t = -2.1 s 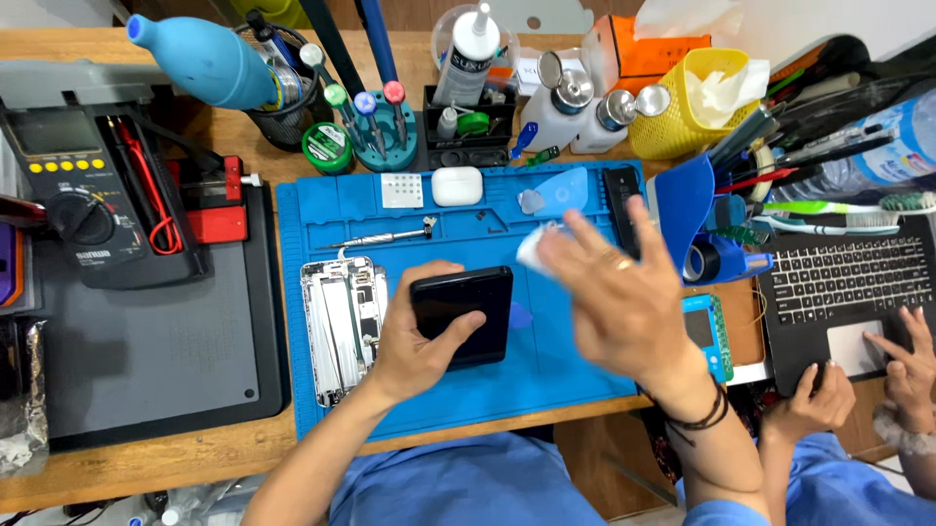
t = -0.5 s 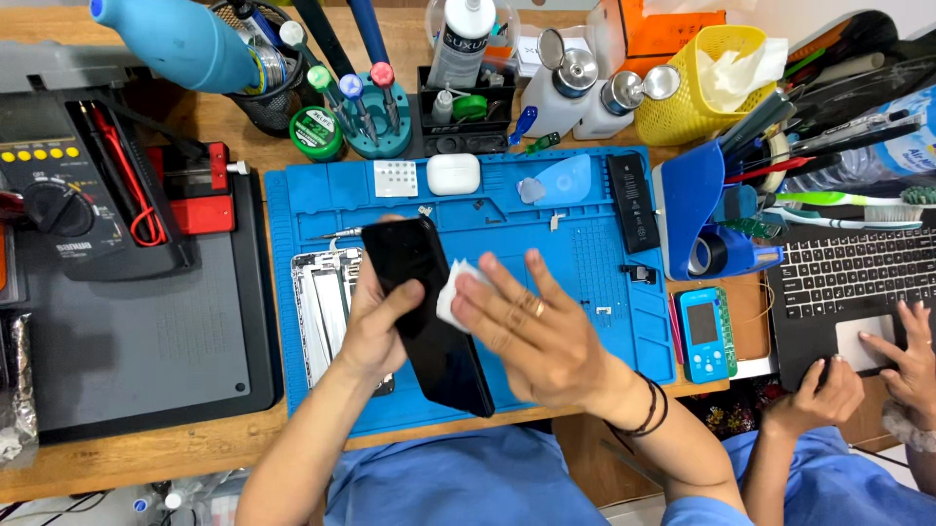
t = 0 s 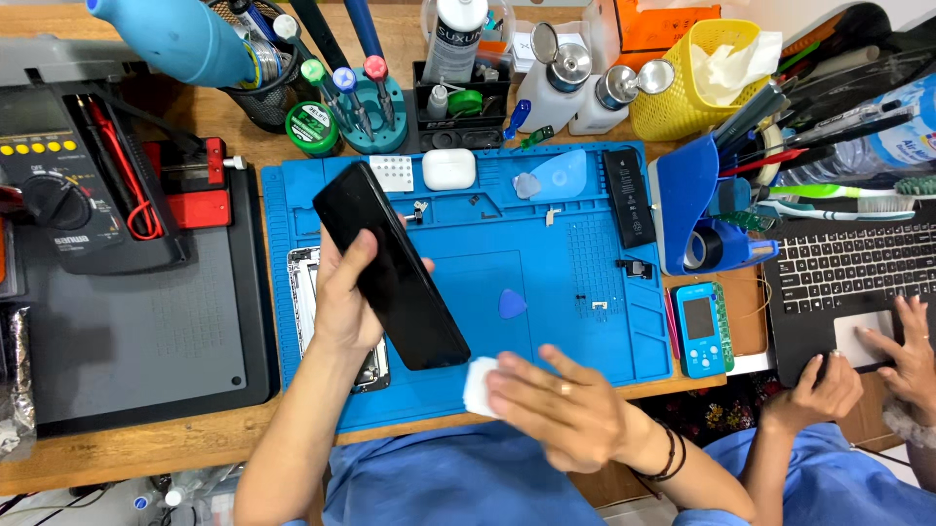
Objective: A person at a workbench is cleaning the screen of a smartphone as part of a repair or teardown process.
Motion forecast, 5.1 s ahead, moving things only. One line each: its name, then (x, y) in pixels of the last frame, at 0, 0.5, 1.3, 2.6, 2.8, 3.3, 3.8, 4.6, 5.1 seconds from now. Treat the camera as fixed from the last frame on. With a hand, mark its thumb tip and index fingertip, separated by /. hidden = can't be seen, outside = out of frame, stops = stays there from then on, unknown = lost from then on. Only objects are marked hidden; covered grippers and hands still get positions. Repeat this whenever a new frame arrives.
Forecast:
black smartphone: (392, 266) (422, 285) (459, 296) (440, 277) (433, 263) (414, 239) (420, 236) (404, 234) (397, 234)
folded white cleaning tissue: (483, 386) (463, 314) (492, 247) (559, 258) (549, 272) (538, 300) (542, 272) (480, 283) (480, 284)
left hand: (377, 238)/(363, 201) (422, 252)/(393, 205) (470, 298)/(451, 250) (493, 335)/(484, 291) (458, 286)/(439, 247) (448, 267)/(436, 239) (469, 287)/(456, 252) (475, 294)/(458, 253) (470, 300)/(447, 257)
right hand: (551, 415)/(498, 394) (494, 342)/(449, 331) (538, 262)/(490, 242) (527, 266)/(592, 223) (541, 283)/(577, 241) (554, 307)/(546, 305) (559, 299)/(538, 271) (527, 309)/(476, 281) (542, 304)/(494, 272)

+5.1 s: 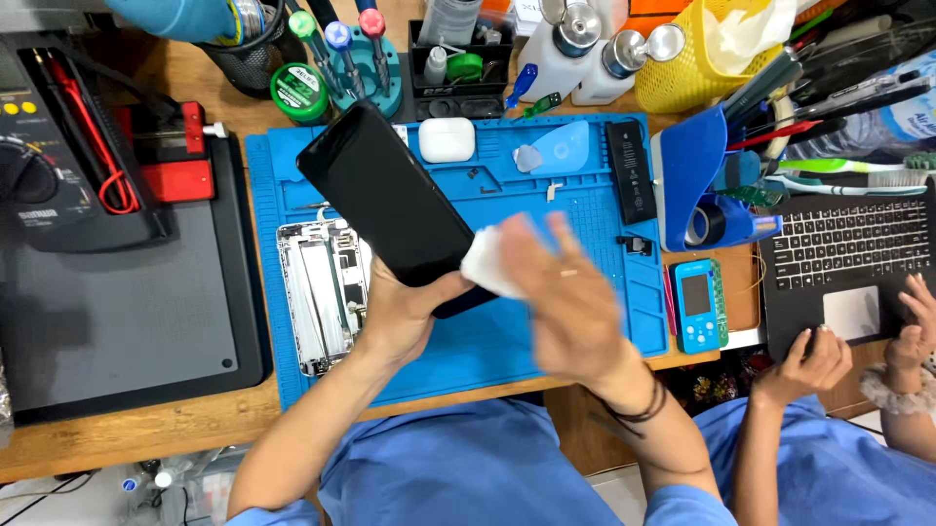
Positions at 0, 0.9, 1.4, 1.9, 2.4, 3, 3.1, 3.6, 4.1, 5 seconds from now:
black smartphone: (396, 207) (384, 201) (417, 215) (411, 208) (429, 220) (447, 225) (477, 245) (430, 207) (471, 232) (462, 250)
folded white cleaning tissue: (488, 262) (484, 278) (488, 233) (492, 280) (487, 251) (500, 250) (520, 212) (554, 271) (626, 173) (584, 8)
left hand: (473, 278)/(449, 233) (453, 239)/(428, 208) (461, 228)/(448, 215) (478, 273)/(461, 235) (496, 296)/(489, 241) (501, 294)/(496, 237) (514, 305)/(511, 248) (475, 267)/(466, 229) (501, 278)/(472, 204) (480, 257)/(465, 231)
right hand: (552, 282)/(504, 248) (532, 297)/(490, 265) (512, 261)/(481, 229) (531, 311)/(499, 270) (533, 287)/(495, 242) (535, 280)/(504, 237) (547, 253)/(519, 204) (590, 285)/(568, 256) (624, 174)/(623, 153) (599, 69)/(575, 8)

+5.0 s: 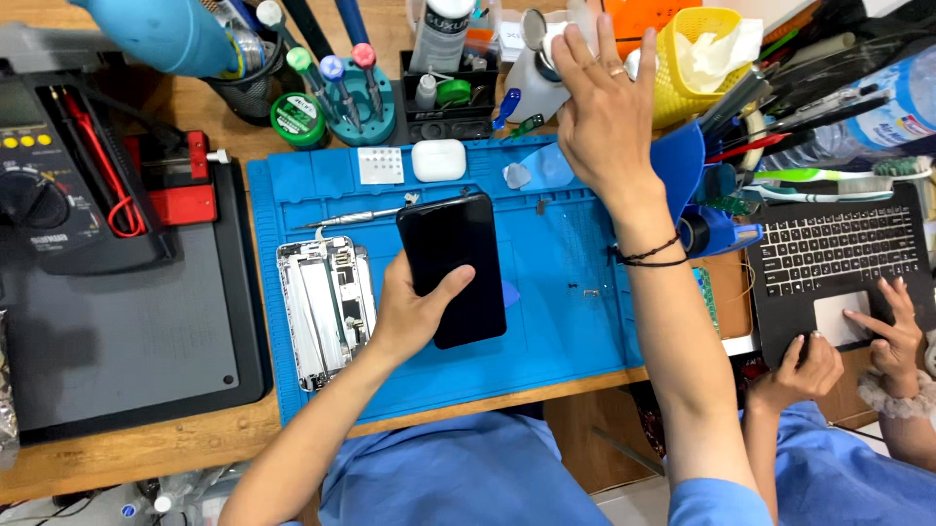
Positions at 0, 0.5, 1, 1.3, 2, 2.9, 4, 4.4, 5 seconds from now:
black smartphone: (452, 269) (447, 289) (421, 301) (443, 297) (422, 282) (450, 310) (393, 261) (388, 257) (416, 277)
folded white cleaning tissue: (559, 44) (480, 221) (419, 253) (461, 235) (465, 272) (466, 239) (528, 300) (497, 300) (463, 259)
left hand: (469, 275)/(456, 251) (470, 282)/(465, 267) (463, 289)/(457, 267) (467, 286)/(465, 272) (445, 270)/(442, 266) (472, 287)/(467, 269) (385, 235)/(370, 209) (376, 231)/(362, 206) (436, 259)/(428, 245)
right hand: (577, 98)/(551, 44) (544, 242)/(495, 210) (455, 291)/(416, 252) (480, 271)/(446, 237) (493, 308)/(463, 269) (497, 294)/(462, 241) (539, 321)/(530, 268) (528, 331)/(502, 307) (484, 306)/(459, 268)

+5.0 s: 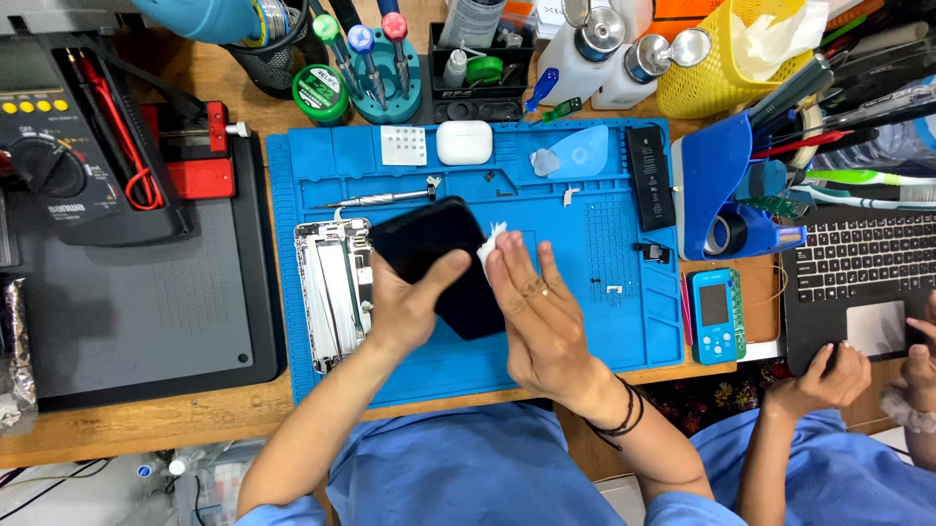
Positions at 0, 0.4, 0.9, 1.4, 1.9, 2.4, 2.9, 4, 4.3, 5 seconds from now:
black smartphone: (440, 264) (453, 277) (418, 255) (453, 272) (456, 263) (457, 277) (468, 281) (446, 266) (472, 288) (457, 282)
folded white cleaning tissue: (491, 248) (487, 219) (521, 292) (492, 206) (535, 229) (484, 215) (536, 238) (510, 296) (539, 274) (502, 251)
left hand: (462, 246)/(454, 232) (477, 262)/(474, 239) (424, 238)/(404, 210) (474, 252)/(466, 227) (466, 242)/(461, 218) (498, 273)/(494, 267) (497, 284)/(494, 258) (468, 248)/(463, 240) (491, 282)/(501, 263) (497, 268)/(498, 258)
right hand: (511, 299)/(488, 259) (509, 281)/(483, 234) (550, 346)/(514, 306) (519, 266)/(481, 220) (556, 247)/(544, 191) (544, 273)/(478, 234) (589, 291)/(562, 245) (557, 322)/(512, 291) (601, 359)/(546, 292) (534, 306)/(494, 267)

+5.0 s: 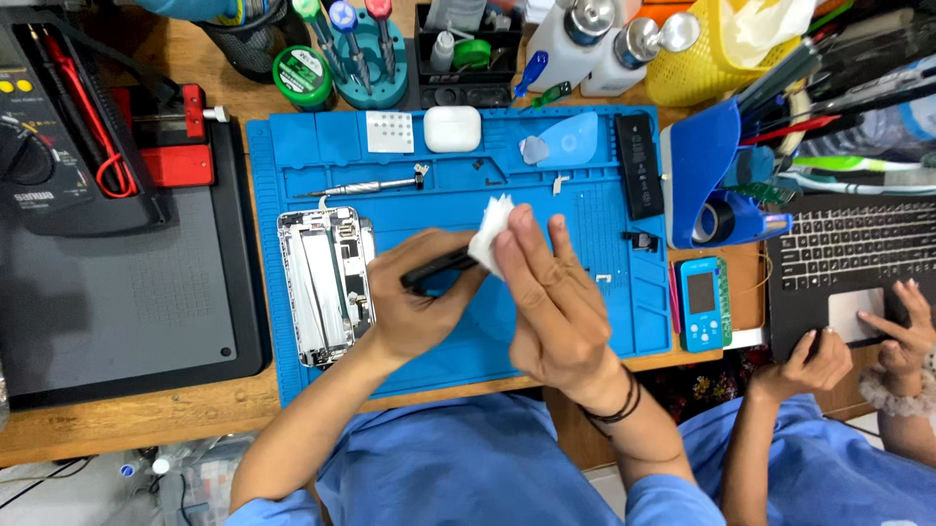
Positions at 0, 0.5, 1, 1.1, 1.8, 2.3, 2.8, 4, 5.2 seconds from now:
black smartphone: (446, 269) (379, 213) (414, 202) (410, 202) (402, 205) (398, 205) (384, 197) (392, 202) (398, 199)
folded white cleaning tissue: (491, 235) (494, 249) (517, 270) (513, 270) (527, 208) (518, 248) (514, 275) (497, 226) (536, 224)
left hand: (486, 254)/(487, 243) (371, 188)/(342, 182) (443, 230)/(402, 188) (451, 238)/(407, 187) (458, 250)/(401, 196) (465, 259)/(406, 202) (449, 255)/(377, 195) (456, 247)/(397, 198) (457, 253)/(392, 195)
right hand: (524, 291)/(484, 251) (523, 280)/(493, 245) (529, 294)/(528, 254) (528, 294)/(527, 253) (551, 252)/(517, 210) (544, 277)/(525, 242) (549, 298)/(516, 266) (542, 252)/(502, 229) (582, 254)/(538, 232)

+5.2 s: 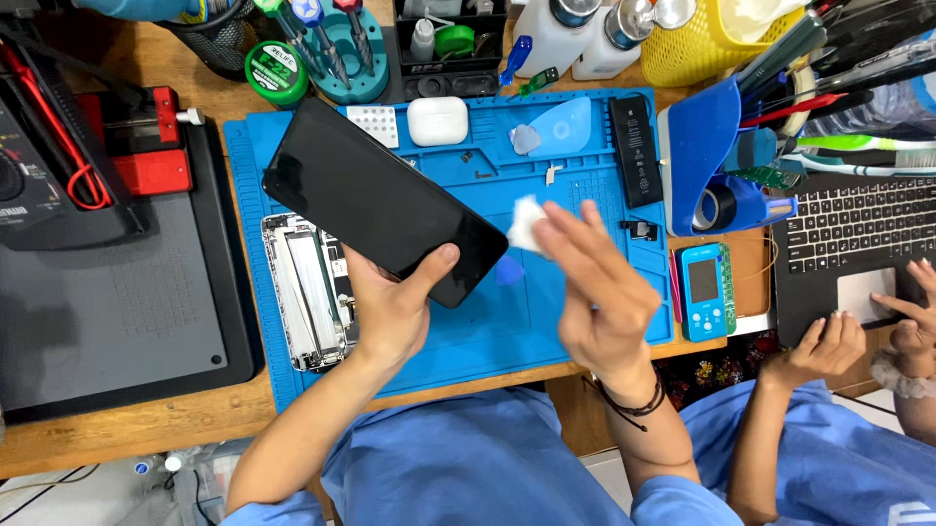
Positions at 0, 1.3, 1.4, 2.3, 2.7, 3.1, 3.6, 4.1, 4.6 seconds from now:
black smartphone: (385, 202) (379, 207) (378, 210) (377, 212) (386, 208) (365, 209) (372, 206) (373, 208) (418, 229)
folded white cleaning tissue: (526, 225) (538, 232) (477, 233) (565, 257) (549, 251) (498, 254) (464, 302) (509, 251) (493, 227)
left hand: (448, 255)/(379, 197) (448, 262)/(384, 206) (452, 261)/(389, 205) (447, 272)/(387, 201) (449, 269)/(392, 203) (440, 257)/(391, 206) (435, 249)/(384, 204) (445, 257)/(399, 210) (490, 295)/(472, 246)
right hand: (575, 255)/(528, 234) (565, 252)/(546, 217) (530, 254)/(502, 230) (585, 261)/(568, 243) (570, 254)/(556, 239) (530, 271)/(491, 257) (493, 313)/(463, 301) (525, 268)/(496, 255) (527, 244)/(480, 221)

